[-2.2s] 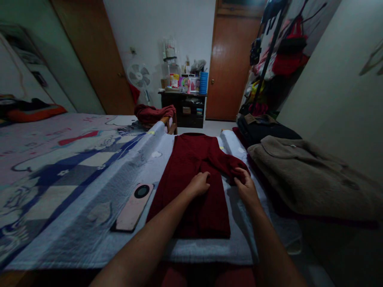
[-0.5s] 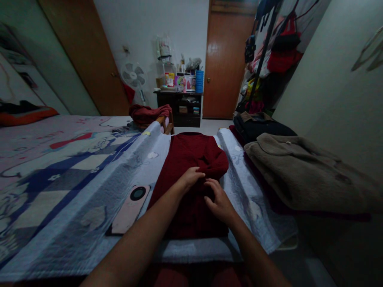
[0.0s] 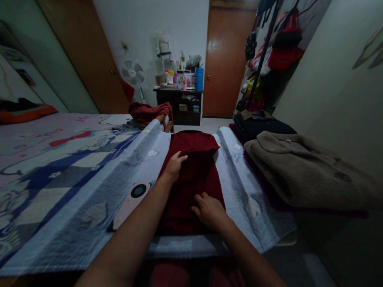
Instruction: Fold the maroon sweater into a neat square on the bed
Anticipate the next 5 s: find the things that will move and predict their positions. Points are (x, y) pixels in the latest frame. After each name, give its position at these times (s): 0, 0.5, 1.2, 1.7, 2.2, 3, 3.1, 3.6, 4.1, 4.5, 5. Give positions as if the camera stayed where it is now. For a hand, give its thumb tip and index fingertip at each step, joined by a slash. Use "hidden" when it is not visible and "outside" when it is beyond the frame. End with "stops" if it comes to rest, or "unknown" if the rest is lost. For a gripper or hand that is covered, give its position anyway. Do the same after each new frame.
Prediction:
left hand: (189, 157)/(187, 151) (165, 153)/(166, 146) (177, 165)/(176, 154) (200, 174)/(198, 167) (196, 172)/(199, 161) (194, 189)/(199, 179) (195, 187)/(201, 179) (196, 200)/(201, 190) (192, 213)/(199, 212) (190, 211)/(196, 214) (194, 233)/(202, 219)
right hand: (193, 208)/(195, 203) (207, 204)/(200, 200) (198, 208)/(189, 194) (196, 207)/(189, 201) (195, 209)/(189, 204) (197, 217)/(194, 200) (200, 215)/(198, 198) (198, 219)/(198, 205) (212, 222)/(204, 213) (215, 232)/(209, 214) (217, 227)/(210, 220)

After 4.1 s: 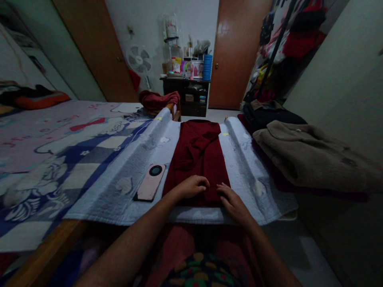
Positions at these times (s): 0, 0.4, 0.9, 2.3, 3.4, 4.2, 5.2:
left hand: (204, 190)/(211, 189) (202, 188)/(208, 191) (206, 206)/(213, 194) (209, 194)/(208, 196) (208, 189)/(210, 176) (193, 163)/(190, 157) (175, 141)/(164, 137)
right hand: (222, 197)/(215, 191) (225, 205)/(219, 192) (226, 203)/(220, 196) (213, 192)/(211, 180) (209, 162)/(208, 154) (204, 155)/(206, 150) (205, 150)/(206, 151)

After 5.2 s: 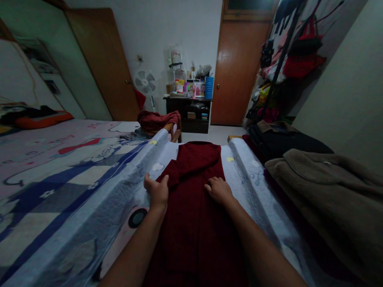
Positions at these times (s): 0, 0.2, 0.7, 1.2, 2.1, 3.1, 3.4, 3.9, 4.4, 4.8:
maroon sweater: (194, 203) (197, 200) (198, 192) (197, 186) (196, 183) (194, 184) (193, 182) (194, 181) stops
left hand: (167, 175)/(154, 169) (191, 174)/(193, 164) (202, 166)/(201, 159) (204, 167)/(200, 163) (201, 163)/(199, 157) (178, 163)/(177, 161) (174, 154)/(174, 155) (190, 157)/(192, 156) (212, 173)/(216, 172) (196, 163)/(197, 167)
right hand: (206, 185)/(207, 183) (211, 176)/(210, 174) (211, 178)/(211, 169) (211, 170)/(213, 164) (208, 154)/(211, 152) (208, 153)/(210, 152) (207, 153)/(209, 151) (204, 155)/(209, 149) (216, 149)/(213, 151) (210, 153)/(210, 155)

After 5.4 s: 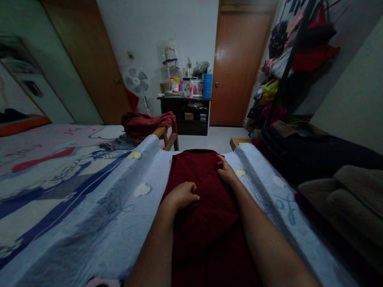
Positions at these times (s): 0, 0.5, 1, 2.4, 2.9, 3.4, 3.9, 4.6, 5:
left hand: (196, 198)/(195, 196) (197, 200)/(195, 193) (198, 193)/(195, 195) (210, 199)/(209, 186) (212, 199)/(209, 188) (212, 199)/(211, 187) (212, 201)/(195, 179) (205, 195)/(180, 177) (205, 196)/(180, 179)
right hand: (220, 171)/(216, 157) (216, 167)/(213, 163) (218, 168)/(213, 161) (209, 173)/(210, 164) (209, 169)/(215, 161) (211, 169)/(214, 160) (209, 170)/(214, 161) (184, 179)/(178, 171) (180, 174)/(178, 165)

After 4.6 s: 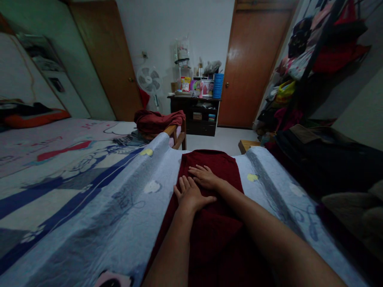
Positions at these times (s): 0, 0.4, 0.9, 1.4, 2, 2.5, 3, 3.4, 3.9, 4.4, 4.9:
maroon sweater: (208, 217) (208, 216) (208, 216) (209, 216) (207, 218) (209, 224) (213, 236) (211, 248) (213, 268) (214, 279) outside
left hand: (215, 198)/(189, 177) (215, 198)/(190, 178) (215, 198)/(193, 177) (215, 194)/(205, 181) (214, 194)/(207, 179) (224, 203)/(221, 187) (224, 201)/(221, 186) (223, 204)/(224, 189) (196, 262)/(200, 221) (192, 282)/(205, 264) outside
right hand: (193, 179)/(187, 171) (189, 174)/(187, 164) (197, 171)/(195, 162) (217, 169)/(222, 162) (224, 166)/(228, 160) (227, 192)/(229, 179) (237, 215)/(236, 199) (252, 241)/(247, 222) outside/(246, 252) outside/(245, 266) outside/(250, 269)

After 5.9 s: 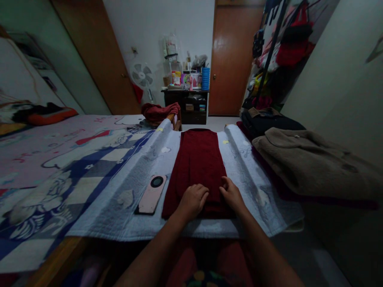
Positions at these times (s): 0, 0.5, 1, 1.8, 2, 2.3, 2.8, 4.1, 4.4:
left hand: (208, 193)/(210, 193) (206, 195)/(203, 182) (210, 192)/(208, 180) (212, 185)/(209, 173) (212, 187)/(208, 174) (212, 187)/(208, 174) (206, 168)/(207, 162) (211, 155)/(208, 148) (208, 155)/(207, 150)
right hand: (221, 186)/(221, 177) (220, 192)/(220, 180) (215, 192)/(213, 181) (214, 177)/(213, 167) (213, 178)/(213, 169) (212, 167)/(211, 161) (211, 168)/(211, 161) unknown

